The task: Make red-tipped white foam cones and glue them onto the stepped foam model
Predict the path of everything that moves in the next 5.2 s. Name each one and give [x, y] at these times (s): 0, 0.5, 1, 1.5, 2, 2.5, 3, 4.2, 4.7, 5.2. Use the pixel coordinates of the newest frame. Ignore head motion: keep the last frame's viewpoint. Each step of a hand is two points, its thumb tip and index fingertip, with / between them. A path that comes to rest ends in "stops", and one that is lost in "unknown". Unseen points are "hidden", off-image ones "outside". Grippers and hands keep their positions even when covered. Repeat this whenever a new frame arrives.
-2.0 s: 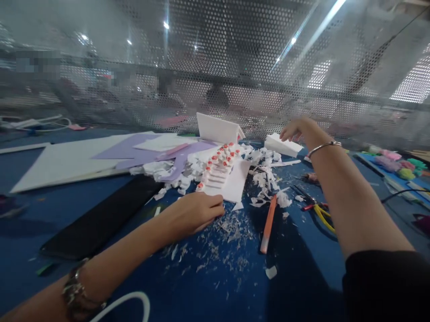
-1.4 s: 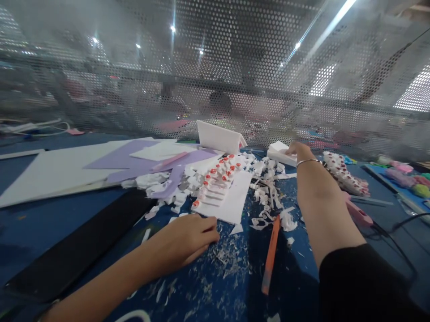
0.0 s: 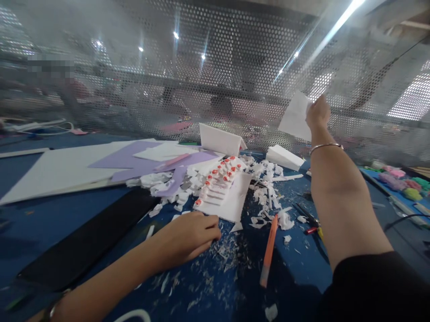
white tissue paper: [297, 117] [306, 119] hidden hidden outside outside outside outside [243, 281] [241, 271]
left hand: [209, 236]/[215, 242] [216, 225]/[225, 211] [247, 239]/[247, 213] outside/[218, 235] outside [209, 321]/outside [207, 309]/[219, 283] [267, 273]/[257, 283] [246, 243]/[261, 245] [245, 222]/[252, 230]
right hand: [317, 104]/[316, 103] [307, 99]/[307, 96] [327, 249]/[302, 221] [256, 274]/[261, 258] outside [266, 320]/[268, 308] [264, 303]/[263, 287] [300, 234]/[296, 222] [334, 243]/[349, 252] unknown

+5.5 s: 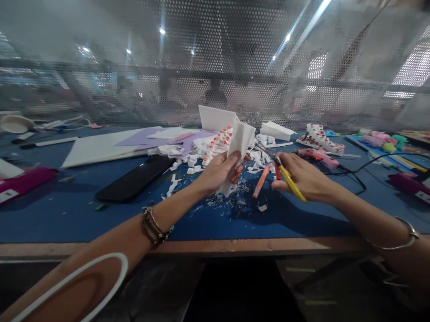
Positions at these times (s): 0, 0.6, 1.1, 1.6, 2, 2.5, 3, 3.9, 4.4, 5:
white tissue paper: [237, 154] [246, 162] [242, 168] [238, 171] [239, 173] [239, 174] [243, 164] [236, 154] [243, 159] [245, 162]
scissors with yellow and red handles: [282, 170] [274, 178] [277, 177] [277, 177] [274, 178] [277, 178] [281, 169] [278, 175] [276, 181] [276, 181]
left hand: [240, 152]/[246, 161] [249, 161]/[251, 172] [247, 164]/[251, 171] [243, 159]/[245, 167] [246, 163]/[244, 171] [246, 164]/[245, 172] [247, 165]/[242, 175] [235, 151]/[233, 155] [244, 156]/[241, 161] [246, 159]/[247, 168]
right hand: [269, 181]/[280, 171] [263, 193]/[274, 182] [265, 188]/[281, 187] [265, 187]/[283, 190] [265, 192]/[276, 186] [265, 185]/[288, 188] [271, 173]/[293, 184] [265, 190]/[273, 179] [264, 198]/[274, 184] [263, 193]/[281, 189]

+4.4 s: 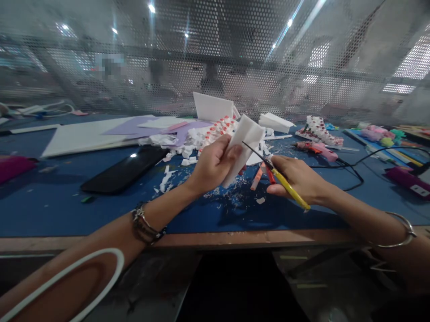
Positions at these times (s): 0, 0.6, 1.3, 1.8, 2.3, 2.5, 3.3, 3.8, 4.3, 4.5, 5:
white tissue paper: [241, 149] [243, 153] [246, 158] [247, 150] [239, 151] [237, 146] [251, 140] [249, 138] stops
scissors with yellow and red handles: [275, 173] [276, 173] [273, 172] [278, 163] [281, 158] [284, 152] [276, 172] [276, 170] stops
left hand: [242, 145]/[239, 151] [245, 149]/[245, 160] [250, 154]/[248, 165] [249, 153]/[245, 163] [240, 153]/[227, 165] [237, 146]/[228, 159] [248, 151]/[242, 159] [247, 150]/[242, 156] [247, 150]/[242, 155] [248, 153]/[242, 159] [244, 146]/[237, 160]
right hand: [262, 191]/[273, 176] [262, 185]/[280, 181] [261, 184]/[274, 181] [267, 171]/[287, 178] [270, 162]/[291, 175] [272, 160]/[284, 172] [261, 188]/[268, 177] [263, 177]/[275, 181] [259, 180]/[273, 181] [258, 185]/[268, 181] [260, 178]/[282, 179]

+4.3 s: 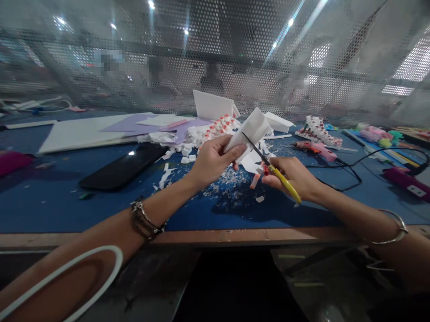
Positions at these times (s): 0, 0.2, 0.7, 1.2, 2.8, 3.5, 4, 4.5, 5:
white tissue paper: [248, 135] [250, 138] [248, 138] [254, 150] [248, 185] [261, 171] [255, 171] [255, 167] [265, 184]
scissors with yellow and red handles: [272, 167] [272, 170] [273, 167] [274, 168] hidden [308, 162] stops
left hand: [247, 148]/[242, 154] [248, 151]/[242, 157] [245, 145]/[237, 159] [252, 154]/[243, 170] [247, 158]/[249, 173] [251, 158]/[251, 145] [256, 162]/[257, 151] [253, 169]/[257, 151] [228, 189]/[242, 195]

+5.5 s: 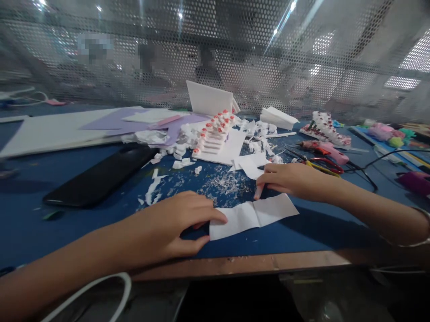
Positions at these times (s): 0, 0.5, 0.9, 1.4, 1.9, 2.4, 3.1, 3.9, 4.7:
white tissue paper: [254, 216] [255, 211] [232, 163] [223, 174] [221, 185] [219, 186] [221, 177] stops
orange utility knife: [261, 186] [271, 168] stops
left hand: [205, 233]/[226, 227] [215, 208]/[219, 216] [214, 147]/[211, 151] [206, 187]/[206, 195] [210, 203]/[205, 210] [208, 200]/[209, 199] [208, 195]/[210, 205] [213, 193]/[213, 196] [213, 197]/[216, 199]
right hand: [269, 186]/[262, 191] [277, 169]/[275, 173] [224, 180]/[234, 158] [228, 190]/[234, 194] [221, 199]/[221, 204] [224, 199]/[223, 198] [225, 195]/[230, 201] [223, 199]/[226, 198] [225, 199]/[223, 201]

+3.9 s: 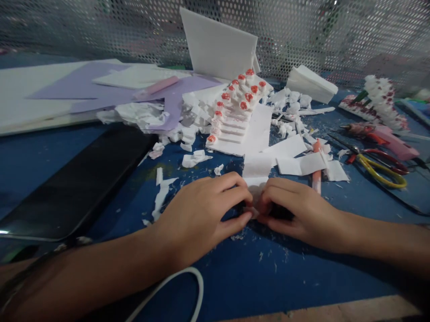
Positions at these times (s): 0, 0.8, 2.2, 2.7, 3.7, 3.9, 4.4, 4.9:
white tissue paper: [257, 182] [257, 183] [257, 181] [260, 179] [342, 98] [340, 95] [336, 97] [342, 110]
left hand: [246, 207]/[246, 209] [248, 214]/[252, 215] [255, 221]/[251, 216] [258, 209]/[255, 209] [340, 53]/[321, 67] [320, 51]/[307, 77] [316, 75]/[313, 87] [327, 90]/[315, 94]
right hand: [264, 218]/[267, 216] [267, 220]/[262, 219] [269, 217]/[262, 214] [268, 216]/[264, 212] [352, 43]/[335, 53] [345, 54]/[328, 59] [343, 72]/[327, 73] [328, 84]/[328, 91]

